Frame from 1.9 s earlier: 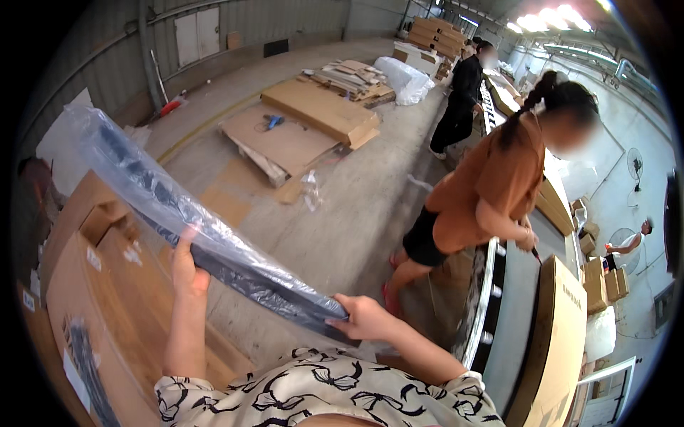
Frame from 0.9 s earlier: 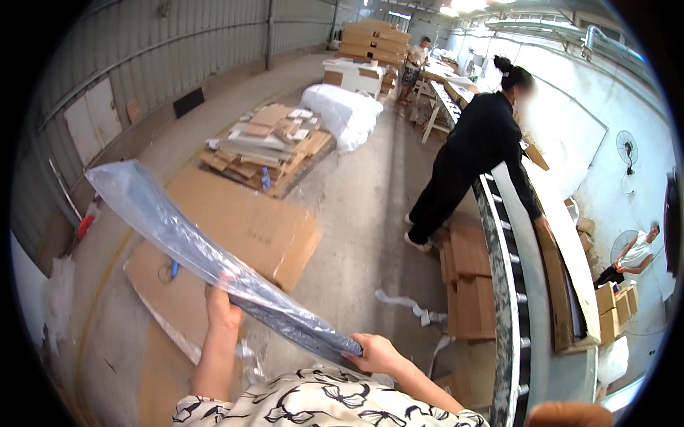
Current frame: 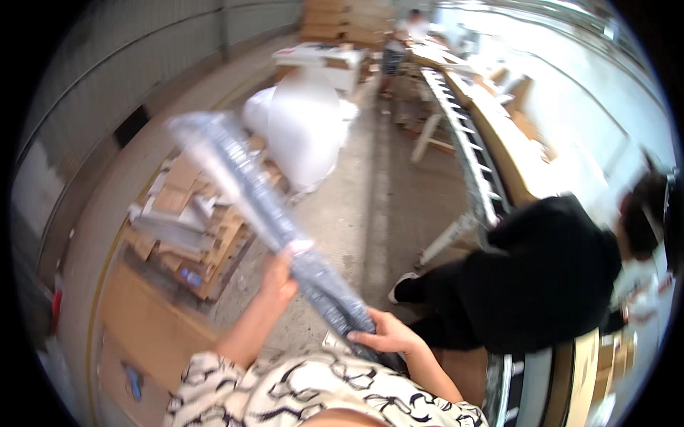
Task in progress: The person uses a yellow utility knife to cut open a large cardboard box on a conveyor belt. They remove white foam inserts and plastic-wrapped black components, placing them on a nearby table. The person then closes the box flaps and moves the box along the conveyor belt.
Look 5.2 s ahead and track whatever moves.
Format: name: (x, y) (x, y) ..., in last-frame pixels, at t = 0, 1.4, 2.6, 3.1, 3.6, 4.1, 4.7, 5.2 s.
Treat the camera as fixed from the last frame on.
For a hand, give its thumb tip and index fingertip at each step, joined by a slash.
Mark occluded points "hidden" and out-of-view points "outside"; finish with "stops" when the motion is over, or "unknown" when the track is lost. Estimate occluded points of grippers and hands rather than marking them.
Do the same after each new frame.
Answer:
plastic-wrapped black metal frame: (284, 243) (448, 89) (456, 99) (477, 120) (473, 121) (468, 122) (473, 128) (478, 130)
plastic-wrapped long black bar: (294, 256) (428, 47) (472, 45) (463, 55) (451, 60) (447, 59) (454, 60) (456, 62)
left hand: (301, 247)/(300, 235) (420, 51)/(423, 49) (471, 48)/(473, 46) (461, 56)/(464, 54) (450, 61)/(452, 59) (447, 60)/(446, 60) (455, 62)/(455, 61) (456, 63)/(457, 63)
right hand: (352, 336)/(353, 319) (415, 59)/(420, 56) (482, 79)/(486, 75) (485, 98)/(490, 98) (488, 100)/(493, 102) (486, 99)/(491, 102) (488, 104)/(494, 107) (491, 106)/(496, 111)

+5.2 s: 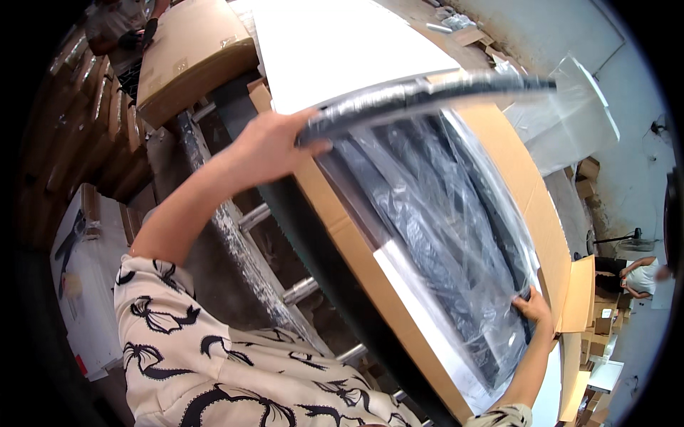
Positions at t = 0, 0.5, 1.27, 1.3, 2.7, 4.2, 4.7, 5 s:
plastic-wrapped long black bar: (315, 128) (344, 216) (449, 235) (449, 235) (518, 311) (455, 253) (479, 271) (480, 275)
left hand: (323, 145)/(319, 127) (326, 226)/(349, 203) (462, 288)/(477, 279) (462, 283)/(475, 275) (461, 250)/(482, 239) (421, 215)/(443, 199) (484, 264)/(496, 246) (463, 277)/(488, 261)
right hand: (513, 301)/(522, 289) (514, 316)/(521, 303) (489, 377)/(502, 368) (489, 377)/(502, 370) (507, 332)/(528, 326) (496, 304)/(516, 291) (515, 337)/(531, 334) (506, 340)/(524, 333)

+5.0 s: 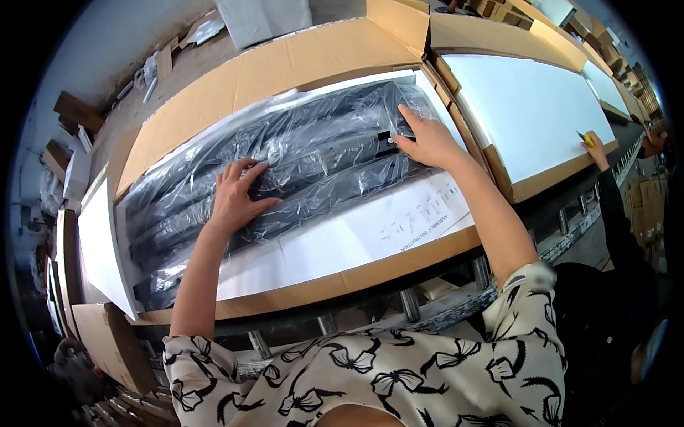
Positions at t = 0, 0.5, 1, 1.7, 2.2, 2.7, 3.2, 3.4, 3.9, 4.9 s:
plastic-wrapped black metal frame: (294, 169) (283, 177) (273, 166) (260, 173) (269, 172) (275, 178) (276, 176) (277, 191) (266, 191) (215, 217)
plastic-wrapped long black bar: (280, 177) (254, 184) (254, 184) (254, 184) (254, 184) (254, 184) (254, 184) (254, 184) (254, 184) (223, 215)
white paper instruction sheet: (406, 216) (406, 216) (406, 201) (510, 225) (279, 94) (278, 147) (278, 147) (278, 147) (278, 147) (304, 125)
left hand: (275, 201)/(265, 167) (298, 240)/(280, 203) (290, 209)/(272, 187) (283, 213)/(280, 186) (273, 211)/(274, 186) (267, 213)/(269, 187) (272, 211)/(270, 183) (279, 222)/(276, 196) (293, 228)/(281, 208) (229, 221)/(220, 208)
right hand: (398, 140)/(403, 108) (449, 175)/(456, 162) (474, 189)/(469, 191) (594, 188)/(572, 168) (352, 62)/(356, 69) (425, 158)/(425, 161) (404, 165)/(407, 162) (450, 160)/(444, 158) (408, 145)/(411, 127) (355, 162)/(348, 141)

